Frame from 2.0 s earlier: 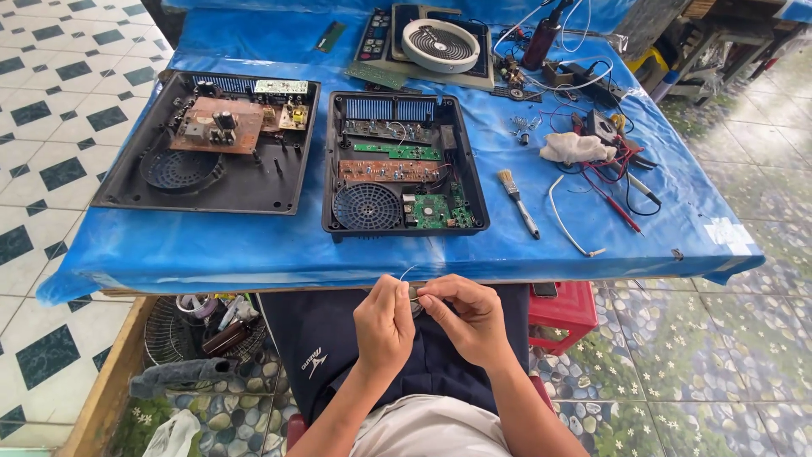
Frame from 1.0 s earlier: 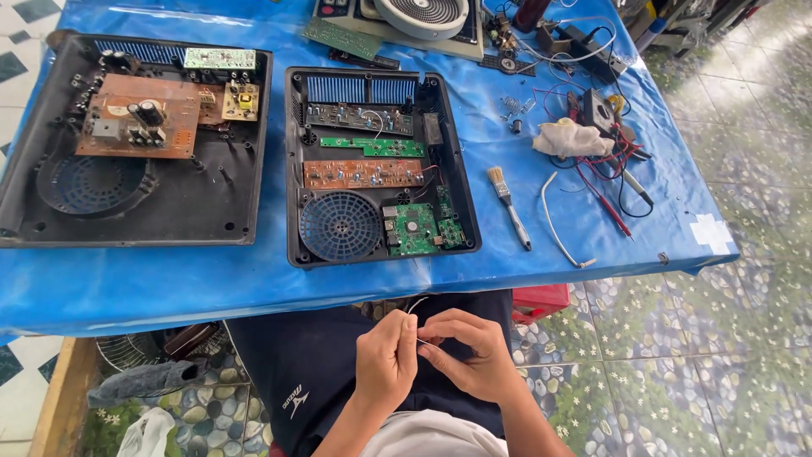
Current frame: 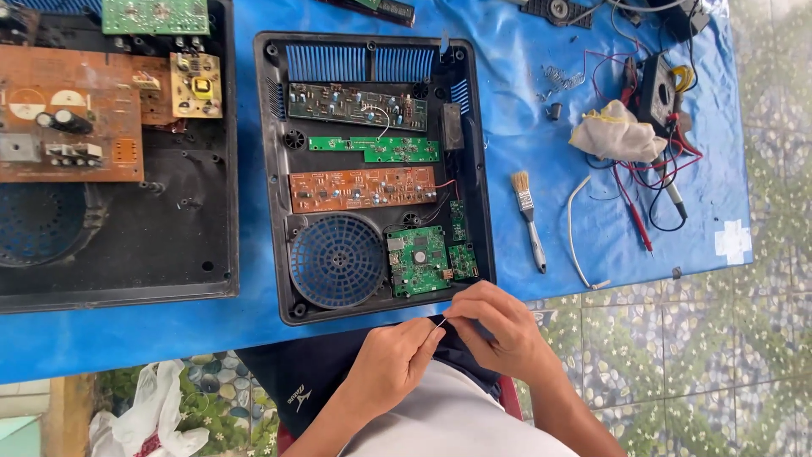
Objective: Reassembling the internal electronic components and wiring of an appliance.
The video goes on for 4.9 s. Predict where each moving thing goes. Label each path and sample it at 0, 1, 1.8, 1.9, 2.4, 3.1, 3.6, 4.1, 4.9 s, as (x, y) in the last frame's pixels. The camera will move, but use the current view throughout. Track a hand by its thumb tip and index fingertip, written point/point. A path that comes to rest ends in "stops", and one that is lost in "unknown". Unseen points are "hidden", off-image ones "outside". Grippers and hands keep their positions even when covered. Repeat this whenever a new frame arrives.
short thin white wire: (441, 322) (441, 332) (457, 319) (456, 321) (443, 334) (495, 265) (467, 205) (466, 201) (457, 210)
left hand: (439, 335)/(418, 356) (442, 347)/(425, 361) (418, 349)/(403, 366) (413, 347)/(407, 361) (433, 356)/(426, 365) (433, 360)/(431, 365) (411, 361)/(406, 366) stops
right hand: (454, 317)/(449, 314) (446, 341)/(441, 326) (476, 309)/(469, 305) (474, 311)/(468, 308) (454, 335)/(452, 328) (497, 262)/(494, 259) (475, 203)/(468, 197) (471, 194)/(466, 190) (462, 206)/(456, 201)

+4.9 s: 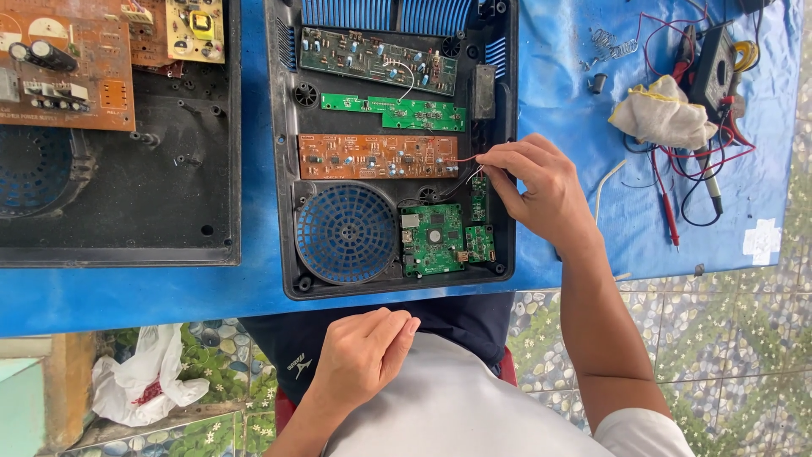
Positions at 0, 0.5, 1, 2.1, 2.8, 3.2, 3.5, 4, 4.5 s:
short thin white wire: (478, 171) (471, 176) (462, 196) (472, 205) (467, 205) (465, 204) (464, 205) (481, 190) (479, 185)
left hand: (412, 324)/(405, 330) (409, 327)/(402, 333) (407, 324)/(400, 331) (227, 275)/(249, 271) (278, 241)/(277, 233) (277, 240)/(285, 234) stops
right hand: (485, 167)/(479, 161) (481, 172)/(479, 169) (472, 196)/(469, 196) (480, 197)/(480, 202) (467, 199)/(468, 203) (462, 202)/(465, 206) (462, 198)/(463, 205) (482, 192)/(479, 183) (491, 175)/(487, 168)

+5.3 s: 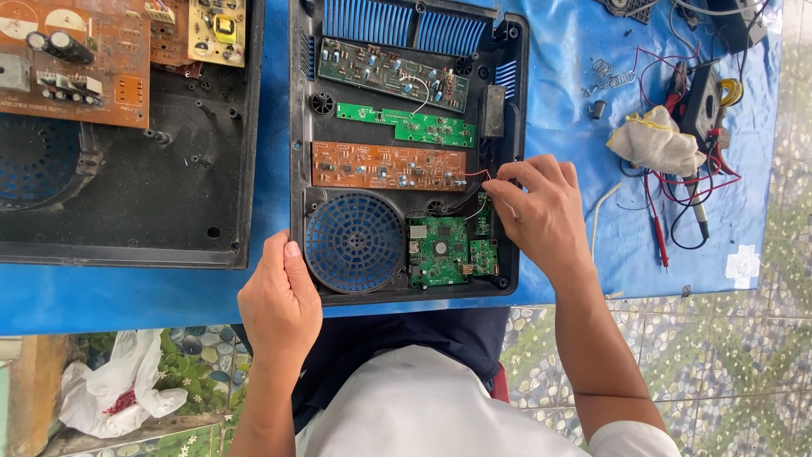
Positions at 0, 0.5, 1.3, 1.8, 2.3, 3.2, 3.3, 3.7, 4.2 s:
right hand: (494, 185)/(487, 192) (502, 195)/(491, 191) (487, 197)/(485, 201) (485, 198)/(484, 202) (486, 198)/(483, 203) (483, 198)/(477, 200) (483, 196)/(477, 198) stops

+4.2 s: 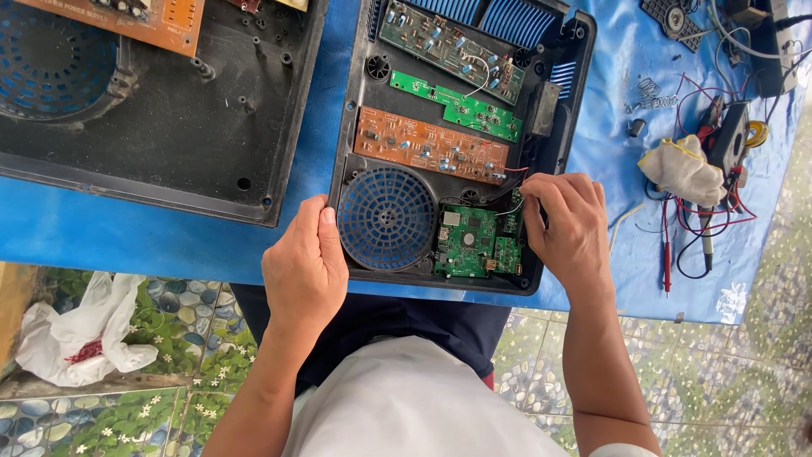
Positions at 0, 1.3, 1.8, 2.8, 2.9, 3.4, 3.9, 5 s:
right hand: (531, 191)/(522, 192) (528, 191)/(521, 193) (527, 192)/(520, 195) (529, 193)/(522, 194) (527, 193)/(521, 196) (523, 193)/(517, 197) (511, 210)/(514, 196) (512, 213)/(513, 196)

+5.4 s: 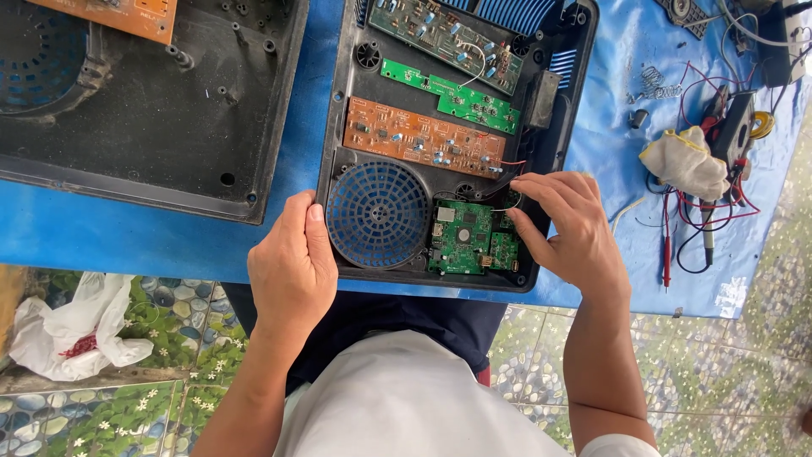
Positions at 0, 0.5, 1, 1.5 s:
left hand: (312, 211)/(322, 203) (362, 234)/(351, 215) (483, 251)/(485, 241) (499, 245)/(508, 213)
right hand: (509, 208)/(512, 184) (531, 196)/(520, 189) (529, 188)/(522, 188) (537, 187)/(526, 187)

